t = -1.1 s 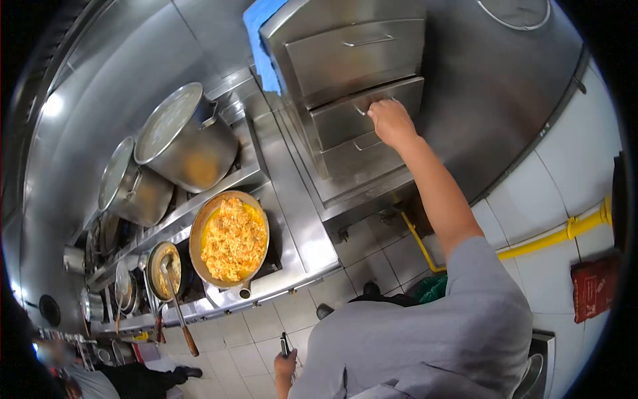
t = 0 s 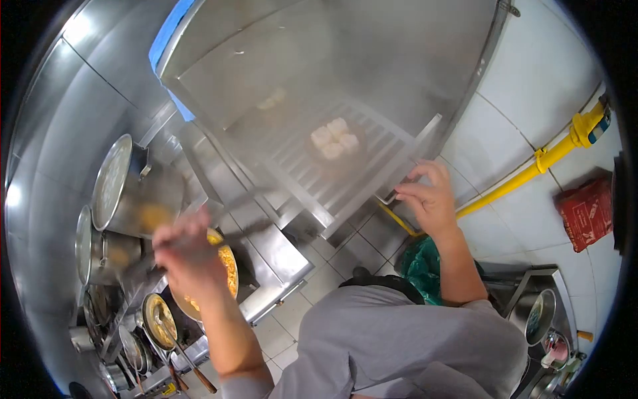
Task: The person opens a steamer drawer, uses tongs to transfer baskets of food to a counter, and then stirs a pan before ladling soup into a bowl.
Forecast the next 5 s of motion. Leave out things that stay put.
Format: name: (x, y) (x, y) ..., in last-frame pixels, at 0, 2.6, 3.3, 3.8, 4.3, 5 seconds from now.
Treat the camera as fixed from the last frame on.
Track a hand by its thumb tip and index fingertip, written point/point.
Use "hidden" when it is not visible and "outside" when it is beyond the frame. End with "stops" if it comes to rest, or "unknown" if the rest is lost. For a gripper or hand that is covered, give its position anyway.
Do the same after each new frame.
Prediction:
metal tongs: (184, 244) outside hidden hidden hidden outside
bamboo basket of dumplings: (336, 145) outside outside hidden outside hidden
right hand: (401, 194)/(400, 186) outside outside outside outside outside

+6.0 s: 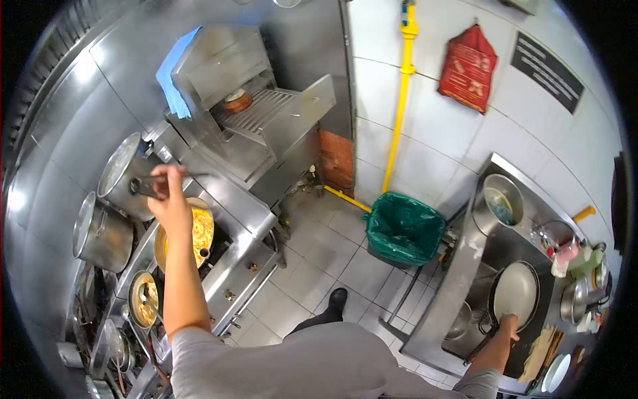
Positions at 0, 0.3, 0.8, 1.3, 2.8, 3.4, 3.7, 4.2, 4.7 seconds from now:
steel steamer drawer: (284, 115) (284, 115) (284, 115) (284, 115) (284, 115) (284, 115) (284, 115) (286, 113) (251, 103)
metal tongs: (164, 184) (201, 96) (216, 83) (210, 74) (318, 144) (222, 94) (195, 73) (193, 147) (209, 219)
bamboo basket of dumplings: (237, 101) (237, 101) (240, 102) (251, 77) (390, 168) (314, 94) (242, 86) (256, 91) (256, 91)
left hand: (171, 167)/(175, 167) (198, 80)/(198, 83) (217, 65)/(219, 77) (208, 58)/(215, 69) (329, 157)/(333, 158) (156, 105)/(200, 95) (184, 55)/(197, 67) (198, 141)/(199, 150) (212, 206)/(212, 212)
right hand: (503, 314)/(506, 327) (504, 312)/(517, 308) (497, 325)/(516, 317) (481, 225)/(487, 224) (386, 192)/(395, 154) (375, 180)/(398, 167) (354, 154)/(355, 134) (291, 113)/(300, 90) (247, 101)/(251, 83)

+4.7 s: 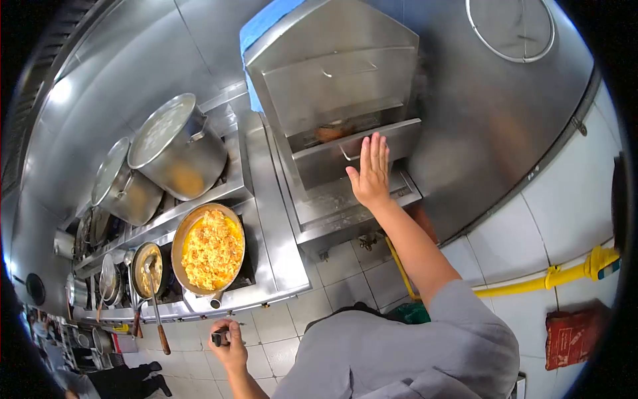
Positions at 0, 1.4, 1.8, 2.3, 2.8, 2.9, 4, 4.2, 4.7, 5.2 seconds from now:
steel steamer drawer: (354, 152) (342, 139) stops
metal tongs: (221, 338) (241, 334) (240, 361) (243, 361) (254, 396) outside hidden hidden hidden hidden
left hand: (230, 322)/(229, 324) (255, 318)/(248, 322) (249, 346)/(243, 350) (246, 353)/(235, 349) (261, 388)/(246, 384) outside/(243, 398) unknown
right hand: (348, 165)/(368, 136) (359, 80)/(359, 77) (335, 147)/(344, 120) (322, 253)/(328, 252) (247, 377)/(236, 375) (248, 382)/(232, 381) (248, 383)/(235, 382) (249, 387)/(237, 386) (266, 390)/(255, 388) (271, 385)/(261, 383)

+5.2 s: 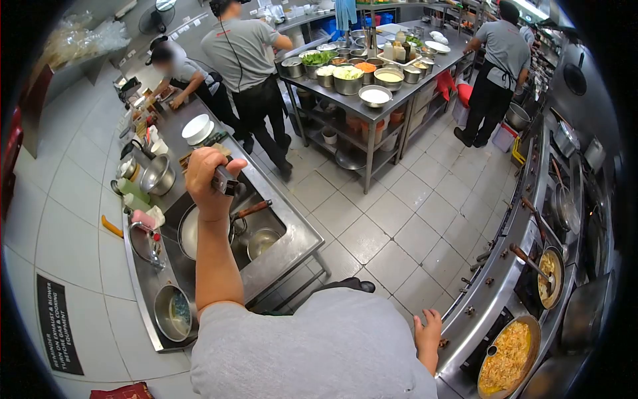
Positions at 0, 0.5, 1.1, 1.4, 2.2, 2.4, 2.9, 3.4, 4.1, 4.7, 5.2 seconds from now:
metal tongs: (221, 178) (231, 176) (229, 179) (225, 183) (455, 293) (441, 356) outside outside outside outside outside
left hand: (248, 155)/(224, 159) (256, 154)/(234, 157) (256, 160)/(233, 162) (252, 162)/(229, 163) (463, 305)/(471, 299) (446, 355)/(466, 364) (424, 330)/(433, 349) (388, 359)/(385, 379) (382, 368)/(382, 384) (451, 249)/(462, 250) (448, 211)/(452, 207)
right hand: (417, 317)/(426, 309) (410, 322)/(419, 313) (404, 323)/(413, 315) (401, 325)/(410, 316) (451, 326)/(478, 319) (443, 362)/(450, 363) outside outside/(95, 390) (198, 235)/(201, 235) (402, 362)/(393, 373) (526, 264)/(532, 272)

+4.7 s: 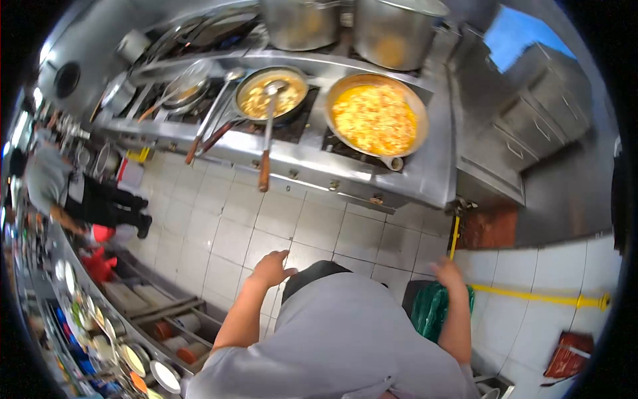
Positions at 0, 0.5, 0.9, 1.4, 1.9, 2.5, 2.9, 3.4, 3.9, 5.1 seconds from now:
wooden-handled ladle: (269, 135) (272, 128) (271, 115) (250, 106) (229, 105) (260, 130) (237, 6) outside (296, 8) (235, 129)
frying pan of soup: (271, 96) (271, 96) (271, 96) (271, 96) (271, 96) (261, 90) stops
left hand: (296, 270)/(287, 250) (256, 292)/(244, 280) (238, 263)/(231, 256) (245, 162)/(254, 169) (257, 170)/(262, 168) (216, 119)/(223, 128) (197, 132)/(205, 136) (175, 147)/(182, 150) (180, 133)/(190, 135) (211, 131)/(218, 137)
right hand: (436, 261)/(444, 257) (273, 151)/(279, 133) (277, 124)/(274, 129) (257, 114)/(252, 122) (224, 121)/(227, 127) (245, 168)/(253, 161) (235, 18)/(241, 18) outside (308, 7)/(304, 10) (231, 133)/(234, 139)

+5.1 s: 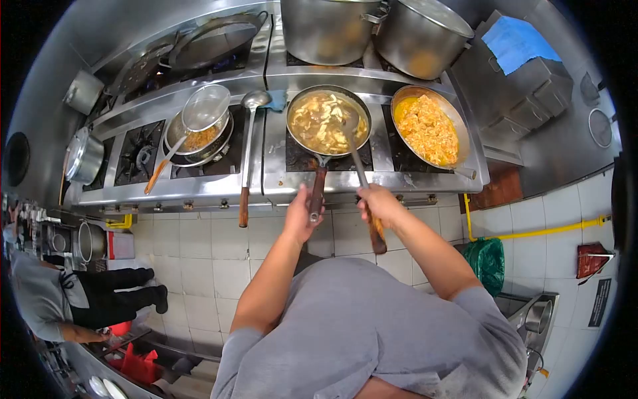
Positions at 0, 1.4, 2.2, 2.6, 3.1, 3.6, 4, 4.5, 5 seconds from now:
wooden-handled ladle: (362, 180) (344, 173) (376, 168) (347, 164) (359, 164) (358, 176) (367, 136) (363, 189) (401, 295)
frying pan of soup: (328, 122) (327, 119) (327, 119) (328, 118) (329, 120) (330, 121) (329, 121) (337, 123) (397, 215)
left hand: (306, 185)/(316, 190) (274, 237)/(274, 238) (318, 200)/(323, 205) (318, 171)/(326, 181) (319, 172)/(325, 182) (317, 173)/(322, 183) (318, 173)/(323, 180) (327, 168)/(319, 181) (364, 292)/(353, 294)
right hand: (358, 184)/(359, 190) (346, 175)/(340, 182) (376, 194)/(386, 182) (345, 174)/(344, 177) (359, 183)/(366, 176) (355, 194)/(352, 185) (370, 183)/(381, 157) (373, 234)/(376, 211) (391, 330)/(396, 323)

